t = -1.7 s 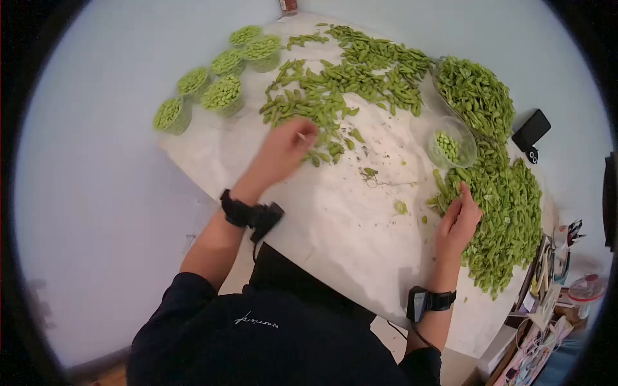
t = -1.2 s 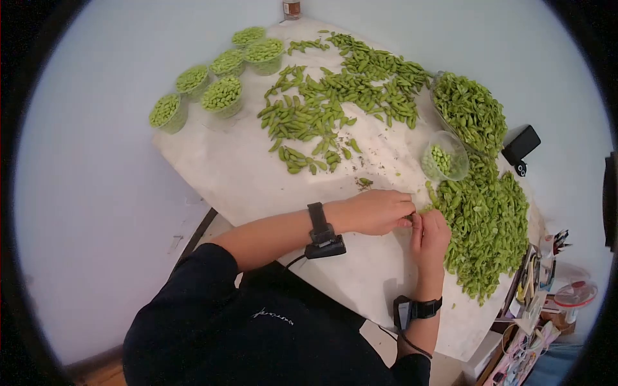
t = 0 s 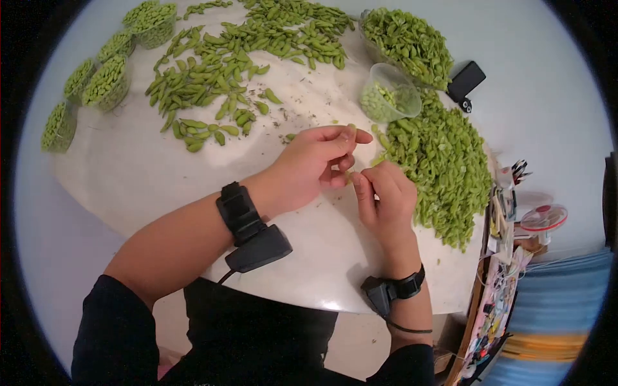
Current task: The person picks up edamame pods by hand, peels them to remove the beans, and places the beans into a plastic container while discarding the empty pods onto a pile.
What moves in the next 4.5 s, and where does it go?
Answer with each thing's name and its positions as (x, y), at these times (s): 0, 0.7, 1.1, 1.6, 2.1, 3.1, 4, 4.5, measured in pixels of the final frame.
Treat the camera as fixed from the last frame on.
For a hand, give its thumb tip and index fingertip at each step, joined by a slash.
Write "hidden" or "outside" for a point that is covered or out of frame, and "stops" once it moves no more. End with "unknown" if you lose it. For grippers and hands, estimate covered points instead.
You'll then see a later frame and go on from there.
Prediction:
green edamame pod: (351, 128) (368, 149) (353, 167) (346, 171) (361, 156) (363, 164) (374, 156) (367, 153)
left hand: (352, 132)/(365, 142) (365, 151)/(373, 143) (379, 175)/(391, 168) (375, 172)/(377, 176) (372, 165)/(372, 169) (376, 183)/(384, 174) (375, 164)/(377, 158) (365, 160)/(360, 160)
right hand: (359, 172)/(364, 178) (369, 162)/(360, 159) (361, 179)/(347, 193) (358, 185)/(346, 202) (374, 173)/(353, 182) (381, 186)/(362, 176) (382, 169)/(369, 170) (372, 163)/(348, 172)

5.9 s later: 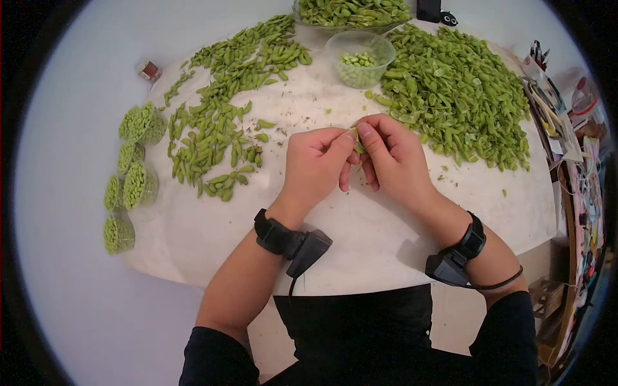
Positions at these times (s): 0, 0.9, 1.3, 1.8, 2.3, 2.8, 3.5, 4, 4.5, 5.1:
green edamame pod: (357, 141) (363, 127) hidden hidden hidden hidden hidden hidden hidden hidden
left hand: (349, 135)/(358, 152) (348, 121)/(346, 130) (340, 120)/(339, 122) (283, 92)/(288, 96) (197, 170)/(191, 165) (189, 157)/(185, 149) (213, 185)/(212, 177) (208, 189)/(214, 181) (202, 166)/(205, 153) (364, 104)/(370, 112)
right hand: (365, 132)/(357, 136) (365, 133)/(354, 122) (434, 77)/(434, 73) (449, 70)/(437, 68) (414, 86)/(409, 93) (414, 88)/(402, 94) (409, 99)/(394, 95) (409, 100)/(397, 98) (403, 102)/(393, 103) (383, 114)/(379, 125)

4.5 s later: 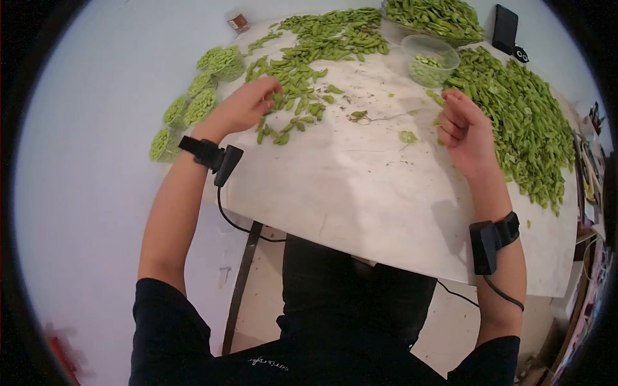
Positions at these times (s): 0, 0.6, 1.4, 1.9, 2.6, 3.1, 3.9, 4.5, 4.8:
green edamame pod: hidden (426, 97) (414, 113) (411, 110) hidden hidden (424, 104) (413, 100) (411, 98)
left hand: (270, 102)/(277, 93) (420, 89)/(424, 98) (411, 99)/(386, 126) (407, 91)/(402, 116) (415, 132)/(413, 133) (421, 132)/(417, 143) (419, 109)/(424, 108) (420, 113)/(419, 104) (417, 107)/(419, 93)
right hand: (453, 97)/(444, 96) (433, 100)/(429, 110) (425, 110)/(422, 125) (408, 117)/(412, 136) (408, 128)/(423, 128) (405, 139)/(426, 137) (426, 107)/(425, 101) (422, 104)/(408, 112) (417, 108)/(409, 119)

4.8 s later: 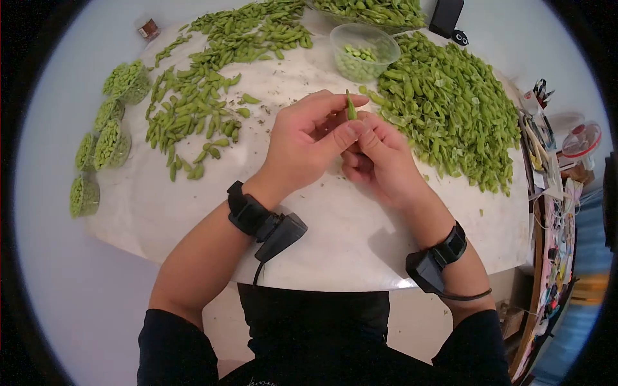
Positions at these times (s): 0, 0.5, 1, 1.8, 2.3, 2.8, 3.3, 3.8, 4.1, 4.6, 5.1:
green edamame pod: (351, 109) (350, 112) (360, 108) (358, 114) (360, 112) (356, 115) (352, 115) (353, 113) (356, 119) (348, 115) (342, 122)
left hand: (361, 123)/(361, 102) (355, 126)/(361, 119) (352, 117)/(358, 116) (345, 122)/(351, 121) (344, 116)/(351, 120) (342, 118)/(349, 128) (341, 119)/(348, 124) (341, 115)/(351, 114) (346, 116)/(353, 118) (338, 115)/(346, 122) (329, 114)/(343, 117)
right hand: (359, 122)/(348, 134) (361, 123)/(331, 105) (371, 112)/(353, 121) (365, 121)/(363, 130) (367, 116)/(361, 133) (364, 116)/(362, 136) (362, 115)/(358, 135) (364, 109)/(341, 125) (366, 111)/(346, 127) (361, 115)/(352, 136) (354, 118)/(337, 135)

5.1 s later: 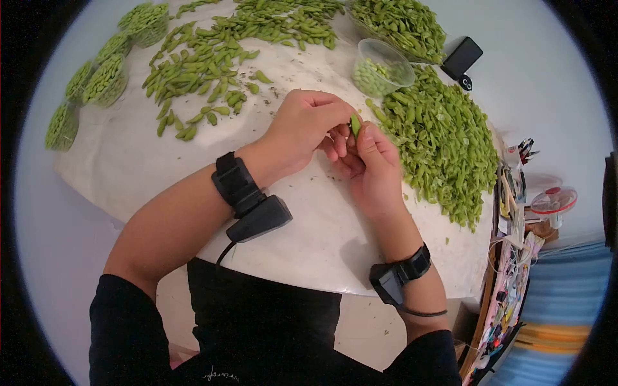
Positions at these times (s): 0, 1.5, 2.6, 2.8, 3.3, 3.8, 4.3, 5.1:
green edamame pod: (355, 124) (393, 120) (374, 131) (369, 134) (368, 137) (367, 127) (364, 135) (366, 127)
left hand: (344, 114)/(356, 121) (346, 123)/(357, 124) (364, 117)/(361, 132) (364, 121)/(358, 134) (369, 125)/(356, 132) (359, 121)/(354, 131) (364, 122)/(360, 134) (361, 113)/(355, 118)
right hand: (368, 125)/(347, 135) (406, 117)/(384, 131) (390, 115)/(384, 154) (388, 119)/(374, 153) (377, 119)/(371, 146) (378, 127)/(368, 143) (377, 128)/(365, 142) (412, 120)/(401, 117)

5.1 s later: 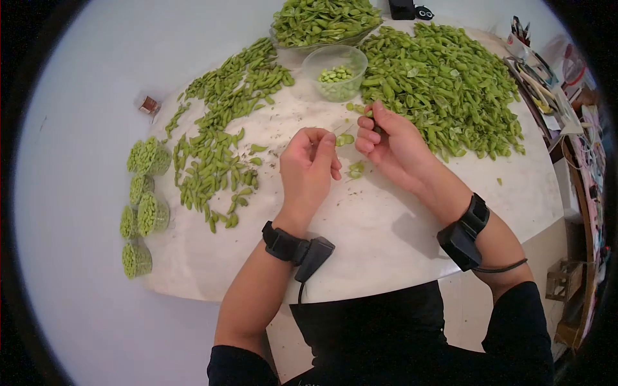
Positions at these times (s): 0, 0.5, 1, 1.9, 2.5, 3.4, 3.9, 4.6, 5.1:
green edamame pod: hidden hidden hidden hidden hidden hidden hidden (329, 121) (374, 143)
left hand: (330, 134)/(332, 138) (322, 127)/(323, 130) (393, 38)/(377, 20) (249, 295)/(275, 301) (268, 288)/(279, 291) (249, 280)/(238, 271) (208, 187)/(203, 181) (323, 129)/(324, 120) (372, 159)/(372, 149)
right hand: (375, 104)/(365, 110) (391, 90)/(380, 95) (403, 87)/(393, 82) (399, 83)/(389, 72) (397, 30)/(390, 34) (390, 89)/(384, 84) (423, 125)/(414, 127) (411, 111)/(401, 87) (376, 153)/(389, 149)

